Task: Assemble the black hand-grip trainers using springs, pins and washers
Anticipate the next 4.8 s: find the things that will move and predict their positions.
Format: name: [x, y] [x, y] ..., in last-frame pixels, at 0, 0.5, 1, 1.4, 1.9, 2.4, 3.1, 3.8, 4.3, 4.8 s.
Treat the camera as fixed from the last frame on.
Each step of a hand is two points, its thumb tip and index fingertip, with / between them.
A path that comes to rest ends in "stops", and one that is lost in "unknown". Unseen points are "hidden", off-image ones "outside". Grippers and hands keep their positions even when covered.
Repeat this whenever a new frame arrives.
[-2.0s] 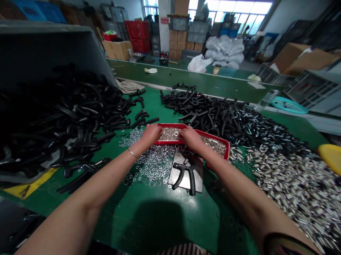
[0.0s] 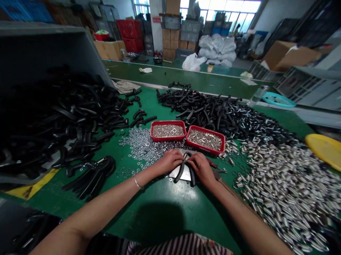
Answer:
black hand-grip trainer: [185, 168] [185, 167] [186, 167] [186, 167] [186, 167] [187, 166] [190, 166] [187, 166] [109, 167] [94, 175]
wooden-handled claw hammer: [230, 190] [230, 190] [232, 185] [215, 166] [203, 168] [218, 174] [215, 154] [202, 167] [225, 177] [249, 187]
left hand: [183, 160]/[185, 160] [162, 131]/[162, 133] [161, 131]/[162, 131] [171, 132]/[175, 130] [178, 151]/[179, 150] [188, 150]/[189, 151] [187, 163]/[188, 160] [185, 172]/[178, 168] [104, 169]/[105, 165] [126, 163]/[131, 157]
right hand: [189, 160]/[190, 163] [190, 164]/[186, 163] [233, 190]/[236, 191] [213, 171]/[210, 176] [204, 171]/[207, 178] [217, 172]/[211, 180] [212, 157]/[207, 162] [203, 170]/[204, 175] unknown

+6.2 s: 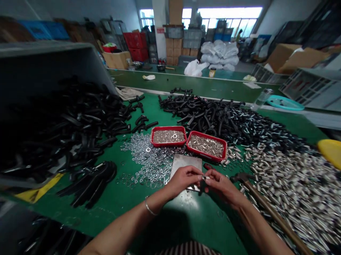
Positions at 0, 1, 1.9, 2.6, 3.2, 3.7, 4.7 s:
black grip handle with hooked head: hidden [132, 129] [194, 176] [195, 188] [183, 167] [182, 169] [193, 169]
metal spring with adjusting screw: [204, 178] [206, 167] [213, 178] [204, 167] [185, 151] [182, 153] [191, 158]
left hand: [203, 177]/[202, 175] [136, 136]/[137, 133] [196, 176]/[195, 167] [209, 179]/[207, 176] [191, 154]/[189, 156] [186, 156]/[186, 160] [194, 159]/[195, 162]
right hand: [206, 179]/[205, 178] [205, 167]/[205, 164] [215, 178]/[215, 175] [204, 164]/[201, 163] [221, 214]/[222, 218] [230, 217]/[228, 215] [196, 171]/[197, 169]

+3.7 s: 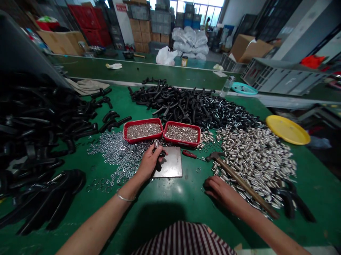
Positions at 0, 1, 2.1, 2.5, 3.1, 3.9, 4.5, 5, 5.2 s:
wooden-handled claw hammer: [237, 180] [237, 180] [237, 180] [237, 180] [237, 180] [237, 180] [237, 180] [237, 180] [232, 168]
black grip handle with hooked head: [159, 160] [170, 158] [170, 159] [167, 161] [173, 159] [170, 162] [171, 162] [167, 159] [167, 159]
metal spring with adjusting screw: [157, 145] [167, 147] [161, 141] [160, 141] [166, 144] [166, 151] [169, 151] [173, 154] [173, 154]
left hand: [161, 146]/[163, 150] [170, 148]/[171, 151] [168, 139]/[168, 143] [165, 140]/[167, 143] [170, 145]/[170, 143] [170, 152]/[172, 152] [172, 153]/[172, 155] [178, 132]/[179, 135] [178, 131]/[180, 132]
right hand: [207, 191]/[205, 190] [173, 159]/[174, 156] [187, 139]/[187, 135] [177, 147]/[177, 143] [170, 157]/[169, 156] [174, 157]/[174, 168] [174, 163]/[175, 166] [207, 162]/[205, 165] [222, 167]/[220, 165]

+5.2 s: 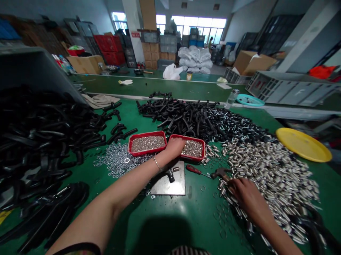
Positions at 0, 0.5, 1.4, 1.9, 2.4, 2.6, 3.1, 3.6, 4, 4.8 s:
wooden-handled claw hammer: [240, 193] [230, 178] [184, 178] [193, 185] stops
black grip handle with hooked head: [170, 175] [170, 175] [170, 175] [182, 184] [175, 203] [175, 199] [181, 200] [183, 202] [180, 184] [173, 187]
black grip lever handle: [129, 133] [129, 133] [129, 133] [129, 133] [128, 133] [113, 132] [128, 147] [167, 199] [166, 188] [159, 188]
metal spring with adjusting screw: [176, 169] [176, 169] hidden hidden [185, 183] [183, 180] [184, 177] [177, 181] hidden hidden
left hand: [183, 146]/[184, 147] [168, 163]/[165, 164] [173, 184]/[167, 160] [186, 196]/[176, 168] [122, 138]/[126, 136] [118, 136]/[118, 135] [122, 143]/[124, 138] [172, 173]/[178, 177] [171, 162]/[175, 161] [174, 167]/[176, 165]
right hand: [230, 188]/[228, 184] [227, 177]/[232, 178] [187, 180]/[185, 179] [183, 178]/[179, 179] [183, 184]/[181, 188] [181, 180]/[179, 187] [182, 178]/[184, 185] [181, 178]/[184, 184] [179, 165]/[181, 171] [177, 168]/[176, 165]

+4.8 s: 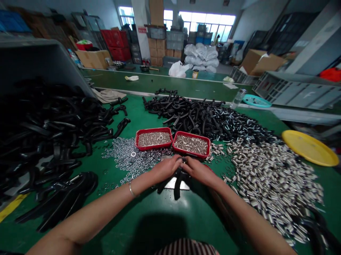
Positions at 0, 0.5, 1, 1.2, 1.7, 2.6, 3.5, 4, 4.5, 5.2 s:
wooden-handled claw hammer: [217, 198] [217, 198] [217, 198] [217, 198] [217, 198] [198, 172] [234, 189] [208, 192] stops
red-handled screwdriver: [208, 172] [208, 172] [208, 172] [208, 172] [208, 172] [208, 172] [208, 172] [204, 172] [192, 152] [183, 150]
black grip handle with hooked head: [178, 181] [176, 180] [176, 180] [176, 180] [176, 181] [176, 185] [174, 176] [177, 175] stops
black grip lever handle: [165, 181] [164, 178] [164, 178] [164, 178] [163, 179] hidden [165, 168] [168, 167] stops
metal spring with adjusting screw: hidden [176, 168] [176, 168] [176, 168] hidden hidden [175, 162] [174, 160] stops
left hand: [180, 162]/[181, 160] [183, 140]/[184, 142] [178, 139]/[179, 139] [171, 152]/[174, 152] [171, 163]/[170, 166] [181, 178]/[178, 173] [165, 170]/[168, 159] [171, 170]/[172, 163] [174, 168]/[174, 161] [174, 168]/[174, 160]
right hand: [183, 163]/[182, 161] [189, 142]/[189, 143] [191, 147]/[190, 147] [186, 162]/[186, 165] [182, 160]/[181, 162] [196, 170]/[195, 170] [229, 185]/[232, 188] [205, 171]/[209, 173] [193, 152]/[196, 150] [183, 153]/[187, 154]

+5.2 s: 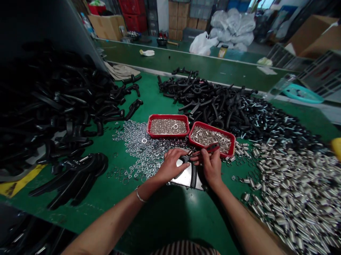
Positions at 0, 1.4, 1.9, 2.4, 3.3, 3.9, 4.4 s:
red-handled screwdriver: [208, 149] [240, 175] stops
black grip lever handle: [183, 161] [182, 170] [182, 173] [181, 174] [182, 173] [181, 170] [181, 170]
left hand: [188, 164]/[189, 155] [160, 124]/[161, 125] [188, 159]/[186, 160] [188, 160]/[186, 161] [187, 161]/[188, 159] [161, 127]/[162, 127] [163, 126]/[163, 128]
right hand: [203, 150]/[206, 151] [188, 132]/[188, 135] [181, 128]/[181, 128] [181, 125]/[180, 126] [191, 128]/[188, 128] [193, 162]/[191, 163] [189, 162]/[189, 164]

